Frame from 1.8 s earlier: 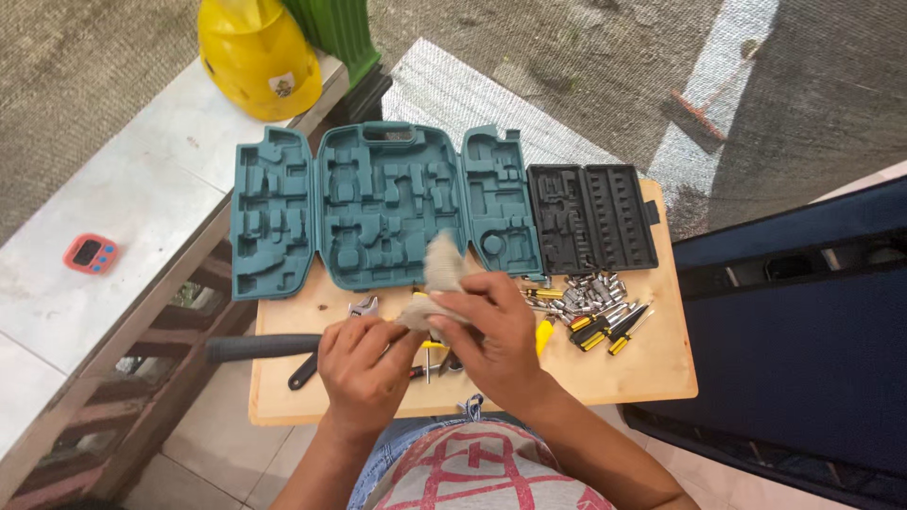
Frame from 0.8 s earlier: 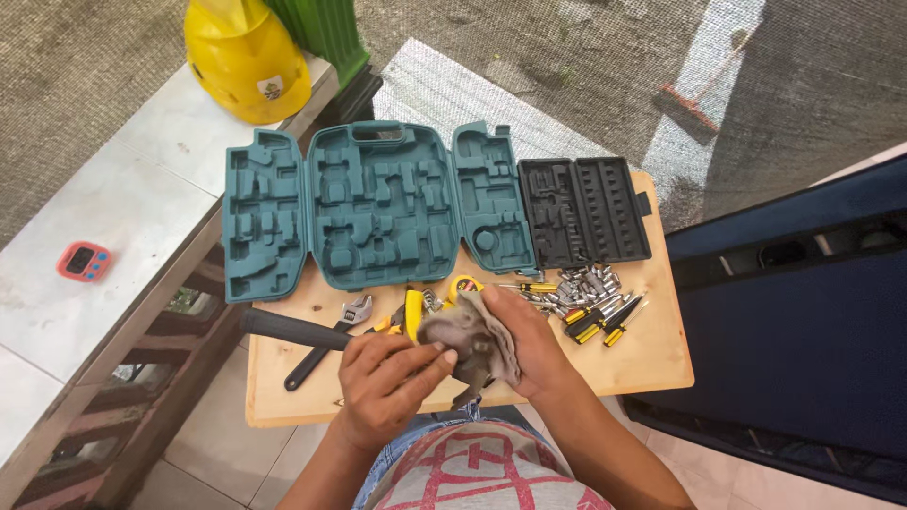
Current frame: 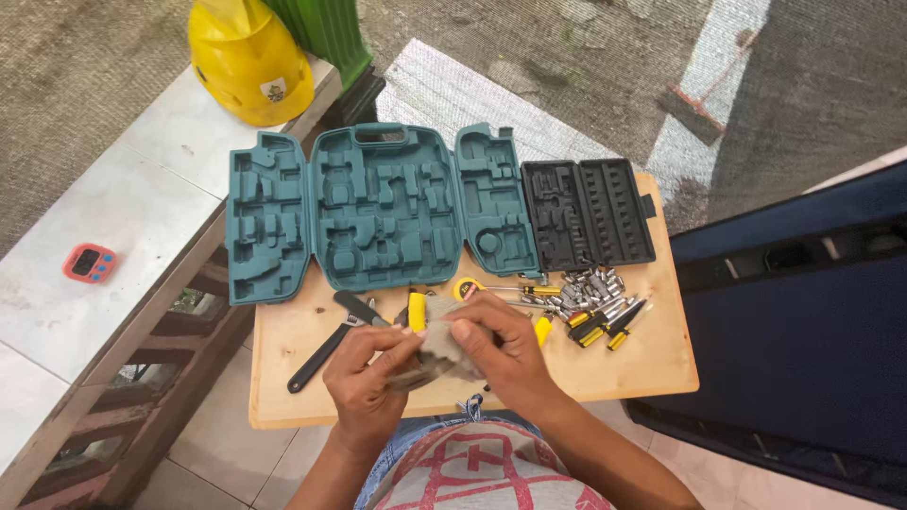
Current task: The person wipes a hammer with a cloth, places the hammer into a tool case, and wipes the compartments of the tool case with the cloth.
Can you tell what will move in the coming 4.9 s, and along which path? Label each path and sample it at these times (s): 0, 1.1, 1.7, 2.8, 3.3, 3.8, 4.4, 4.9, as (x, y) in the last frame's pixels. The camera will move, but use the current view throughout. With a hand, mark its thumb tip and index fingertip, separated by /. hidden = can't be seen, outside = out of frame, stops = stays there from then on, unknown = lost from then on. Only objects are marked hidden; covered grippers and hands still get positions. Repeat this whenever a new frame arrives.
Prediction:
claw hammer with black grip: (377, 322) (399, 323) (389, 298) (361, 317) (371, 335) (358, 340) (324, 307) (348, 329)
gray wiping cloth: (445, 340) (449, 302) (424, 312) (399, 333) (417, 299) (413, 304) (339, 308) (391, 324)
left hand: (417, 361)/(420, 332) (420, 333)/(405, 325) (387, 310)/(392, 298) (372, 340)/(366, 328) (372, 343)/(372, 319) (345, 328)/(341, 310) (348, 334)/(330, 304) (291, 310)/(284, 294)
right hand: (460, 329)/(448, 327) (454, 312)/(449, 294) (423, 329)/(422, 300) (388, 346)/(395, 321) (454, 281)/(445, 287) (436, 306)/(431, 293) (342, 350)/(339, 316) (388, 346)/(392, 326)

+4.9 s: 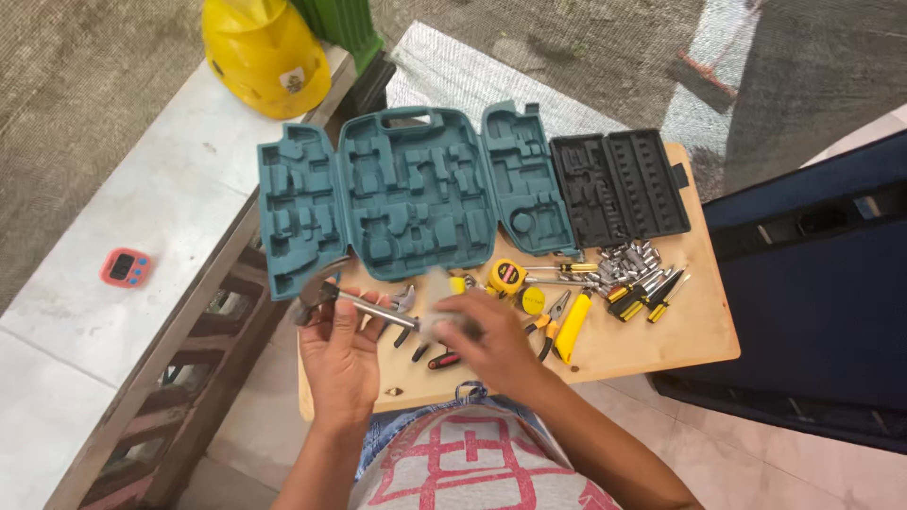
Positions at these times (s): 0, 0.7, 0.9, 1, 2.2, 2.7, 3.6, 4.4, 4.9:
claw hammer with black grip: (401, 320) (417, 322) (429, 311) (429, 310) (386, 231) (400, 216) (410, 221) (648, 189) (641, 188)
gray wiping cloth: (442, 312) (472, 345) (472, 342) (472, 342) (420, 288) (426, 260) (429, 262) (655, 236) (658, 228)
left hand: (345, 305)/(336, 289) (355, 293)/(351, 289) (408, 294)/(391, 280) (415, 293)/(389, 277) (400, 245)/(378, 216) (415, 231)/(394, 202) (428, 236)/(397, 211) (532, 262)/(526, 234) (534, 257)/(526, 237)
right hand: (441, 334)/(443, 314) (460, 360)/(458, 338) (459, 359)/(464, 342) (456, 358)/(463, 343) (406, 296)/(413, 283) (414, 266)/(427, 242) (423, 270)/(435, 243) (648, 232)/(662, 219) (645, 229)/(658, 217)

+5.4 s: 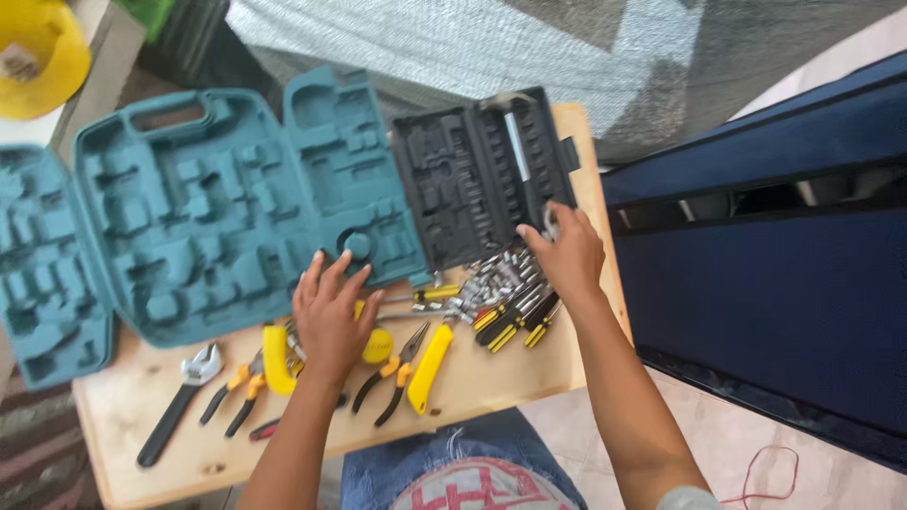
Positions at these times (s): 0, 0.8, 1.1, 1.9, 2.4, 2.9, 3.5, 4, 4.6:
claw hammer with black grip: (524, 176) (373, 185) (344, 189) (262, 219) (247, 220) (241, 213) (255, 193) (238, 212) (247, 219)
gray wiping cloth: (548, 224) (408, 247) (379, 250) (303, 274) (280, 275) (270, 228) (284, 219) (259, 229) (273, 244)
left hand: (380, 295)/(367, 268) (241, 323)/(218, 300) (215, 335)/(196, 313) (211, 344)/(164, 308) (211, 344)/(166, 310) (210, 343)/(168, 311) stops
right hand: (526, 231)/(552, 211) (382, 241)/(400, 222) (354, 245)/(371, 229) (281, 274)/(299, 255) (268, 277)/(275, 243) (257, 230)/(266, 203) (265, 226)/(281, 205) (246, 238)/(257, 211) (255, 249)/(261, 211)

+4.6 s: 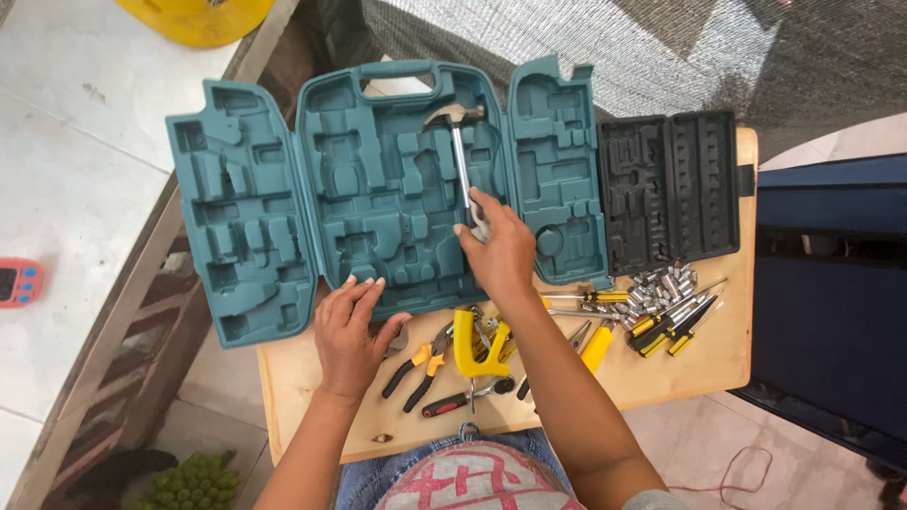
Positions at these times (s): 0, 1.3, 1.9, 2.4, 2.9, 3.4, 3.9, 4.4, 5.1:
gray wiping cloth: (479, 225) (486, 259) (494, 274) (499, 277) (412, 252) (292, 257) (232, 145) (191, 72) (287, 294)
left hand: (406, 316)/(379, 282) (475, 173)/(475, 127) (498, 202)/(475, 125) (498, 210)/(470, 149) (253, 299)/(195, 289) (315, 313)/(220, 286) (316, 317)/(188, 307) (319, 315)/(163, 327) (305, 315)/(169, 322)
right hand: (458, 227)/(474, 191) (479, 267)/(480, 222) (493, 282)/(495, 246) (493, 284)/(495, 251) (422, 267)/(414, 234) (302, 288)/(276, 277) (244, 184)/(216, 172) (206, 129)/(168, 107) (307, 314)/(286, 314)

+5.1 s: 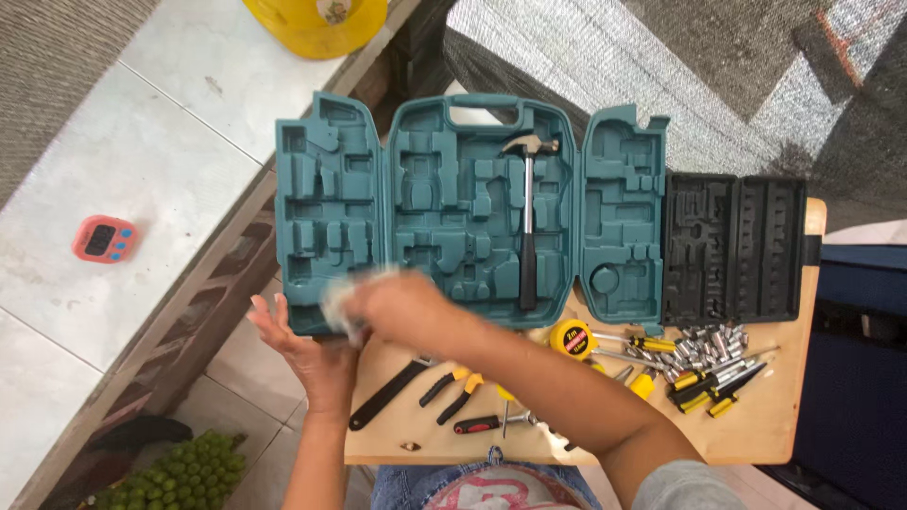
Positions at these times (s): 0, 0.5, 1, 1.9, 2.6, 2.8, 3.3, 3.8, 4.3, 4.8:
gray wiping cloth: (351, 297) (369, 247) (433, 121) (466, 180) (473, 265) (452, 164) (434, 123) (464, 229) (523, 159) (487, 309)
left hand: (363, 320)/(252, 309) (370, 329)/(354, 322) (371, 328)/(352, 329) (368, 326)/(348, 328) (434, 272)/(400, 227) (450, 263)/(414, 220) (453, 257)/(418, 217) (445, 257)/(417, 216) (465, 259)/(423, 214) (465, 256)/(425, 212)
right hand: (367, 319)/(348, 316) (374, 293)/(360, 276) (438, 153)/(417, 138) (489, 206)/(472, 188) (480, 292)/(458, 279) (465, 197)/(451, 178) (454, 166)/(434, 147) (486, 270)/(468, 253) (534, 200)/(519, 180) (504, 336)/(498, 327)

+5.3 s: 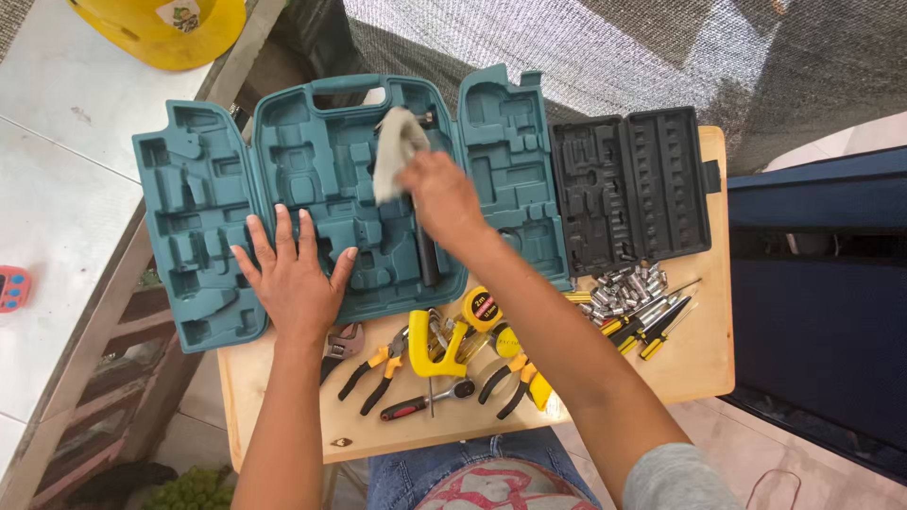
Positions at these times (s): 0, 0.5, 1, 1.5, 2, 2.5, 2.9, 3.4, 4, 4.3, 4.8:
gray wiping cloth: (398, 150) (416, 261) (413, 120) (426, 255) (550, 189) (473, 166) (478, 254) (507, 60) (490, 100) (476, 163) (486, 220)
right hand: (420, 180)/(403, 172) (459, 252)/(443, 244) (446, 170)/(435, 161) (458, 308)/(445, 300) (574, 183)/(570, 169) (477, 223)/(461, 198) (500, 296)/(486, 290) (495, 102)/(487, 86) (491, 151)/(485, 134) (494, 210)/(480, 198) (509, 268)/(494, 255)

